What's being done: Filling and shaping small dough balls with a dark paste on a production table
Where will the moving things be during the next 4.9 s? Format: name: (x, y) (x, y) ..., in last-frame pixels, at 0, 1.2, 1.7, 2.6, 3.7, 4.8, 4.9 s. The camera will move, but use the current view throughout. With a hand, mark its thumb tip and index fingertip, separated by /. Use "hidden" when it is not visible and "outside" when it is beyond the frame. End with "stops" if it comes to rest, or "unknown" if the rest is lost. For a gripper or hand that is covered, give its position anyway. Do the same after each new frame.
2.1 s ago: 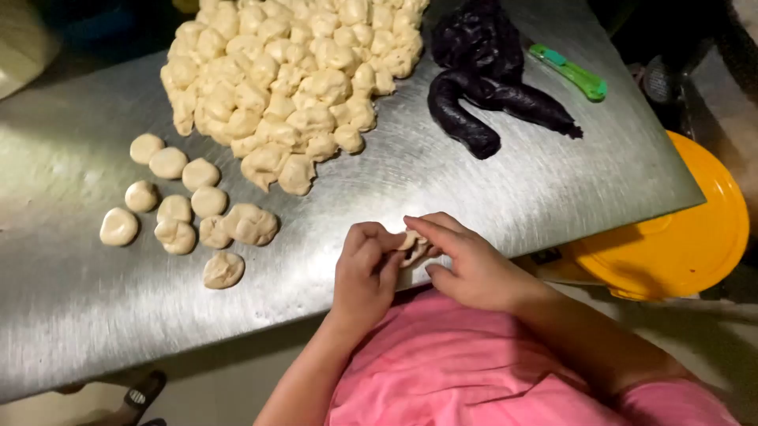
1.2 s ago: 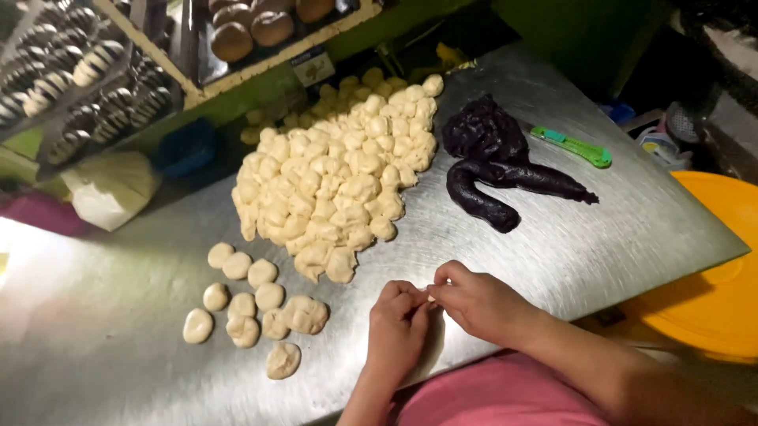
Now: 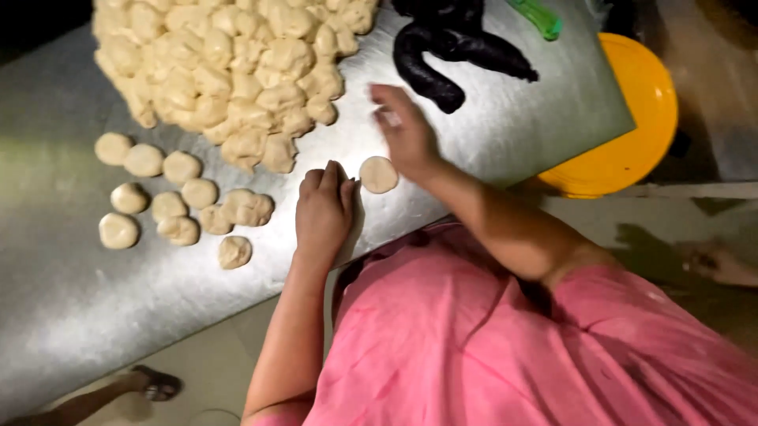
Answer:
small dough ball: hidden hidden (168, 127) (359, 189) (365, 178) (248, 218) (248, 218)
piece of dark paste: hidden (511, 150) (538, 114) (361, 193) hidden hidden hidden
left hand: (350, 182)/(342, 182) (241, 135)/(231, 133) (136, 155)/(133, 151) (350, 200)/(339, 185) (363, 191)/(351, 186) (223, 197)/(198, 185) (301, 169)/(283, 154)
right hand: (376, 113)/(369, 90) (508, 141)/(505, 133) (538, 102)/(529, 98) (381, 200)/(358, 168) (384, 176)/(372, 169) (493, 77)/(507, 37) (489, 67)/(497, 35)

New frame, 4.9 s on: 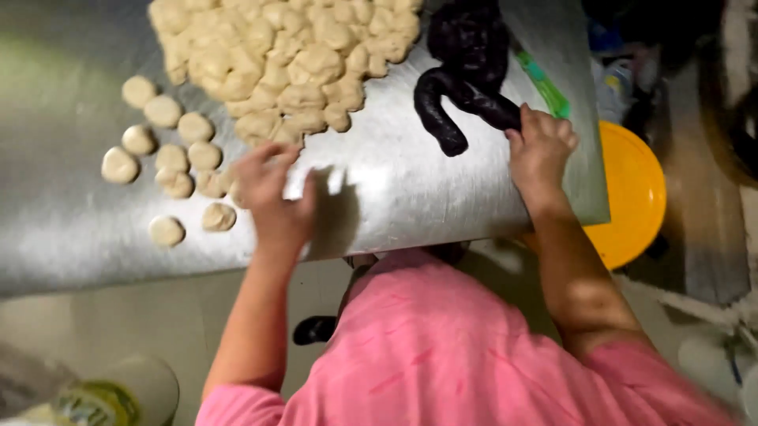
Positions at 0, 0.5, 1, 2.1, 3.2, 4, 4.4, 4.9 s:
small dough ball: hidden (298, 108) (396, 182) (400, 198) (405, 207) (286, 172) stops
small dough ball: hidden hidden hidden hidden hidden (367, 178) (412, 195) (330, 205)
piece of dark paste: hidden (566, 149) (478, 188) hidden hidden hidden hidden hidden
piece of dark paste: hidden hidden hidden hidden hidden (549, 151) (447, 196) (397, 152)
left hand: (310, 167)/(298, 150) (324, 107)/(300, 79) (393, 188)/(395, 183) (403, 216)/(400, 209) (408, 215)/(398, 200) (362, 202)/(365, 195) (407, 195)/(410, 188) (344, 222)/(344, 217)
right hand: (509, 131)/(524, 105) (560, 151)/(558, 142) (473, 197)/(474, 167) (408, 207)/(408, 204) (495, 130)/(506, 97) (547, 152)/(557, 144) (447, 198)/(441, 144) (404, 152)/(376, 100)

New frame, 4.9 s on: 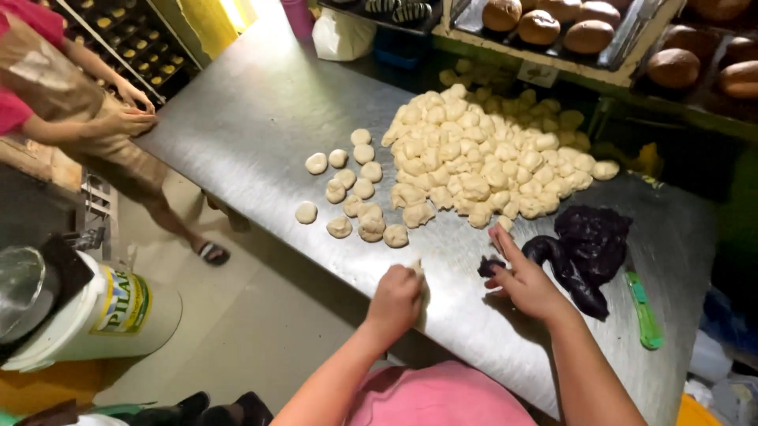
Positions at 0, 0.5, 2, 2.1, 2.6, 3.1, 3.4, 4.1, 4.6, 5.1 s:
small dough ball: (416, 270) (464, 288) (467, 305) (470, 305) (464, 295) (417, 227) (424, 232) stops
small dough ball: hidden hidden (497, 215) (497, 215) (497, 215) (497, 215) (493, 203) (464, 302) (414, 293) (470, 333)
piece of dark paste: (490, 266) (453, 274) hidden hidden hidden hidden hidden hidden hidden hidden
piece of dark paste: hidden hidden hidden hidden hidden hidden (618, 306) (590, 290) (630, 297) (482, 341)
left hand: (419, 285)/(421, 281) (440, 279)/(449, 264) (445, 300)/(453, 275) (456, 300)/(451, 298) (469, 290)/(470, 272) (429, 231)/(426, 202) (500, 227)/(508, 217) (462, 308)/(467, 304) (410, 300)/(418, 291) (468, 341)/(466, 342)
right hand: (496, 270)/(499, 224) (459, 283)/(458, 276) (470, 322)/(492, 299) (456, 330)/(473, 300) (500, 296)/(510, 287) (593, 300)/(608, 288) (612, 310)/(629, 316) (585, 292)/(601, 274) (624, 300)/(642, 295) (484, 341)/(490, 316)

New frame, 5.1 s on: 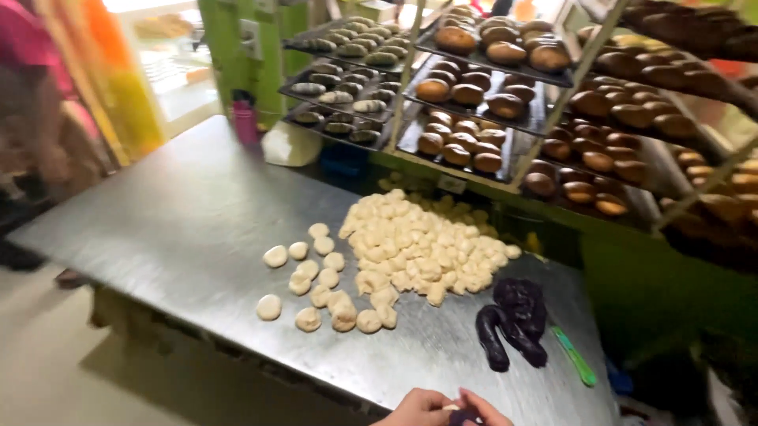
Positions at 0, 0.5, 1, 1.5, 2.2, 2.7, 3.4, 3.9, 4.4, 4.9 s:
small dough ball: (452, 411) outside outside (429, 408) (436, 397) (453, 402) hidden hidden hidden hidden
small dough ball: hidden hidden hidden hidden hidden hidden hidden (380, 284) (485, 339) (462, 382)
piece of dark paste: (465, 417) outside hidden hidden hidden hidden hidden hidden hidden hidden
piece of dark paste: hidden hidden hidden hidden hidden (497, 361) (542, 424) outside outside (545, 402)
left hand: (461, 414)/(457, 417) outside outside (436, 415)/(435, 403) (429, 399)/(434, 393) (459, 401)/(460, 383) (338, 296)/(342, 276) (376, 298)/(379, 295) (488, 347)/(473, 330) (463, 362)/(462, 355)
right hand: (462, 419)/(460, 392) outside/(448, 417) outside/(439, 421) (439, 415)/(434, 409) (438, 395)/(440, 401) (492, 369)/(506, 353) (545, 425)/(559, 425) outside outside/(543, 408) (553, 406)/(544, 398)

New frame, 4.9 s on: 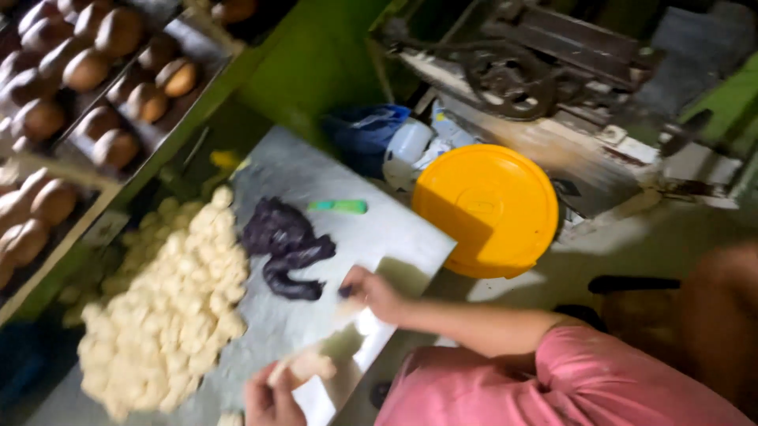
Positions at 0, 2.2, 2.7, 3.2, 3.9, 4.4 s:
small dough ball: (303, 366) hidden (191, 420) stops
small dough ball: hidden hidden hidden (354, 336) (346, 331) (336, 329)

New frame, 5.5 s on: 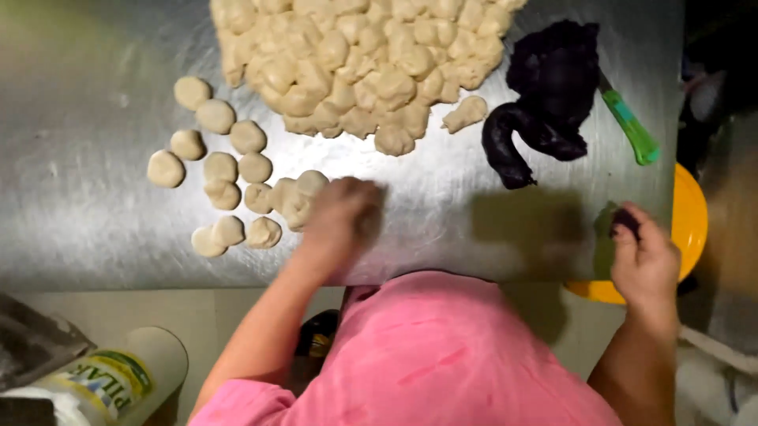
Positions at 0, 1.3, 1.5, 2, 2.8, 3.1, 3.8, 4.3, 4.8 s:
small dough ball: (394, 138) (498, 286) (462, 285) (476, 297) (479, 238) (495, 241) (361, 182) stops
small dough ball: (465, 114) (465, 114) (465, 114) (465, 114) (465, 114) (465, 114) (482, 107) (453, 203) (473, 234)
piece of dark paste: (624, 221) (498, 265) (476, 273) hidden hidden hidden hidden hidden hidden
piece of dark paste: hidden hidden hidden hidden hidden hidden (530, 172) (550, 202) (474, 234)
left hand: (372, 214)/(382, 200) (491, 294)/(499, 268) (467, 290)/(463, 273) (473, 282)/(469, 279) (470, 245)/(462, 241) (488, 247)/(481, 223) (467, 125)/(476, 102) (466, 204)/(449, 206) (474, 253)/(458, 216)
right hand: (624, 228)/(628, 205) (498, 266)/(492, 254) (484, 267)/(469, 248) (488, 285)/(482, 265) (484, 246)/(480, 232) (522, 229)/(516, 213) (535, 177)/(545, 169) (552, 208)/(555, 175) (482, 235)/(473, 220)

